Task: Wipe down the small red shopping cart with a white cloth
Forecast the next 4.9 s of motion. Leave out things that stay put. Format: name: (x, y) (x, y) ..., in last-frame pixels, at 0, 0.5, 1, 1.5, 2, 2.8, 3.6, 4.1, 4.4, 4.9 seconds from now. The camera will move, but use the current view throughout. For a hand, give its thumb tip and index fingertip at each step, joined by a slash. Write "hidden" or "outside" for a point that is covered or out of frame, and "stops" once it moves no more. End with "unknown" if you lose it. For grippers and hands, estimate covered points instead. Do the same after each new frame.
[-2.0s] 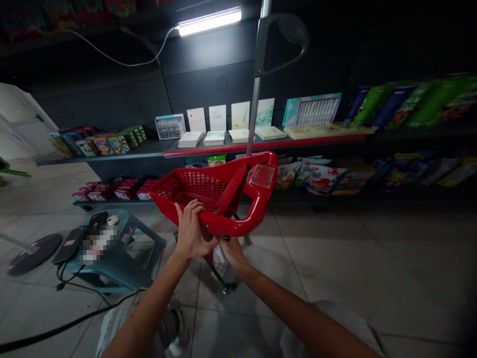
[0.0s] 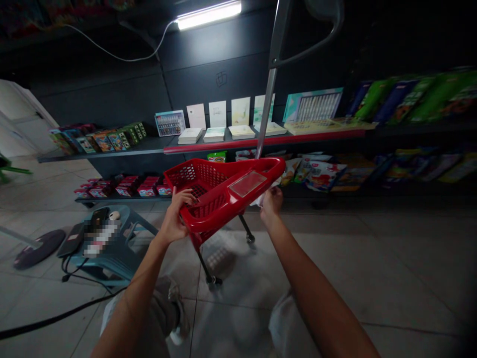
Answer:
small red shopping cart: (218, 196) (211, 200) (206, 200) (201, 199) (198, 197) (191, 198) (202, 205) (220, 201) (230, 199) (240, 199)
white cloth: (262, 196) (249, 212) (246, 216) (246, 176) (243, 107) (218, 168) (189, 199) (206, 198) (233, 195) (288, 188)
left hand: (201, 223)/(193, 206) (163, 230)/(161, 194) (207, 236)/(207, 210) (193, 217)/(195, 202) (180, 209)/(186, 198) (162, 208)/(170, 199) (182, 232)/(187, 232) (168, 204)/(172, 213) (175, 196)/(176, 203) (175, 185)/(179, 190)
right hand: (265, 184)/(270, 184) (252, 193)/(252, 194) (253, 193)/(251, 192) (251, 189)/(246, 180) (252, 120)/(240, 108) (222, 175)/(217, 167) (198, 213)/(192, 208) (217, 207)/(211, 204) (244, 202)/(238, 199) (304, 198)/(300, 189)

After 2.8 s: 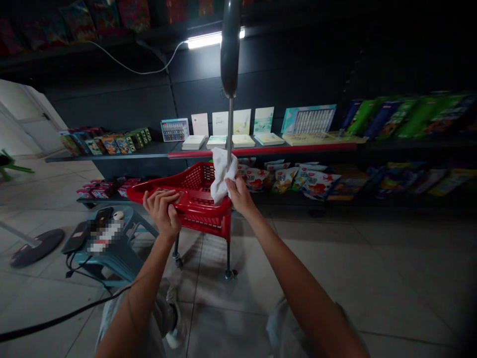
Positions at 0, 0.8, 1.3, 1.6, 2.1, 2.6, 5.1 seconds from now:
small red shopping cart: (197, 199) (209, 205) (223, 203) (233, 202) (242, 202) (243, 199) (243, 184)
white cloth: (222, 173) (197, 198) (210, 200) (234, 199) (285, 194) (258, 198) (259, 205)
left hand: (172, 206)/(179, 199) (190, 227)/(194, 228) (177, 203)/(179, 211) (183, 196)/(183, 203) (183, 187)/(185, 192) (203, 191)/(192, 179) (248, 201)/(245, 203)
right hand: (226, 179)/(221, 172) (204, 211)/(199, 208) (219, 209)/(214, 206) (244, 206)/(239, 203) (299, 204)/(296, 196) (268, 204)/(261, 191) (280, 191)/(264, 188)

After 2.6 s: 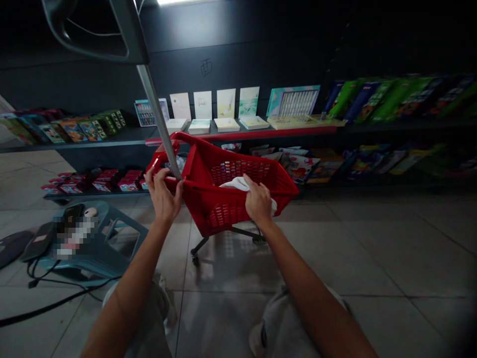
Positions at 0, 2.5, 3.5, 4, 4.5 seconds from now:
small red shopping cart: (224, 189) (223, 172) stops
white cloth: (241, 186) (241, 194) (228, 202) (236, 196) (224, 218)
left hand: (179, 182)/(166, 169) (230, 190)/(227, 192) (223, 185)/(211, 188) (212, 174)/(199, 178) (225, 190)/(217, 184)
right hand: (251, 192)/(244, 178) (263, 178)/(247, 176) (246, 198)/(244, 194) (280, 182)/(286, 188) (226, 213)/(225, 214)

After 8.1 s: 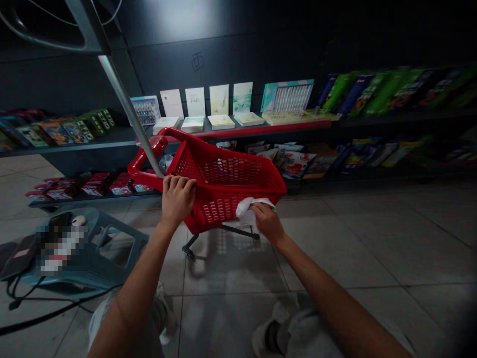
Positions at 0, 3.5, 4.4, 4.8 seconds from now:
small red shopping cart: (213, 185) (205, 190) (203, 195) (196, 192)
white cloth: (250, 208) hidden (280, 199) (270, 187)
left hand: (194, 189)/(197, 182) (205, 200)/(198, 197) (195, 205)/(192, 198) (187, 199)/(184, 198)

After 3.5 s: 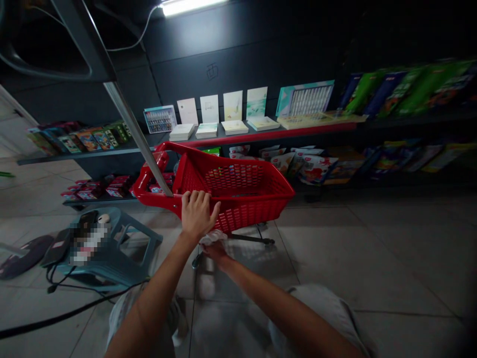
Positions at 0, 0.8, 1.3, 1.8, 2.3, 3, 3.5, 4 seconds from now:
small red shopping cart: (219, 193) (217, 198) (210, 195) (203, 194) (198, 194) (205, 199) (218, 197) (225, 194)
white cloth: hidden (297, 204) (286, 192) (261, 210) (240, 222) (249, 216) (230, 237) (244, 220)
left hand: (220, 203)/(212, 200) (210, 207)/(207, 201) (202, 202)/(199, 200) (203, 202)/(181, 188) (194, 209)/(190, 198) (190, 205)/(191, 199) (193, 200)/(196, 199) (210, 211)/(207, 193)

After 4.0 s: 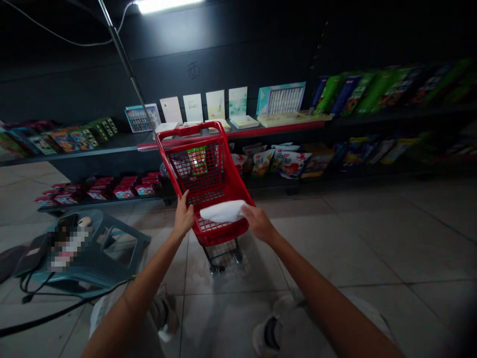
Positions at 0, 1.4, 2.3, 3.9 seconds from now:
small red shopping cart: (207, 189) (211, 183) (208, 206) (208, 213)
white cloth: (223, 211) (215, 249) (201, 254) (196, 198)
left hand: (193, 206)/(190, 189) (194, 206)/(196, 193) (175, 203)/(170, 191) (178, 212)/(177, 196)
right hand: (242, 205)/(236, 212) (229, 234)/(222, 237) (200, 260)/(200, 260) (196, 201)/(193, 196)

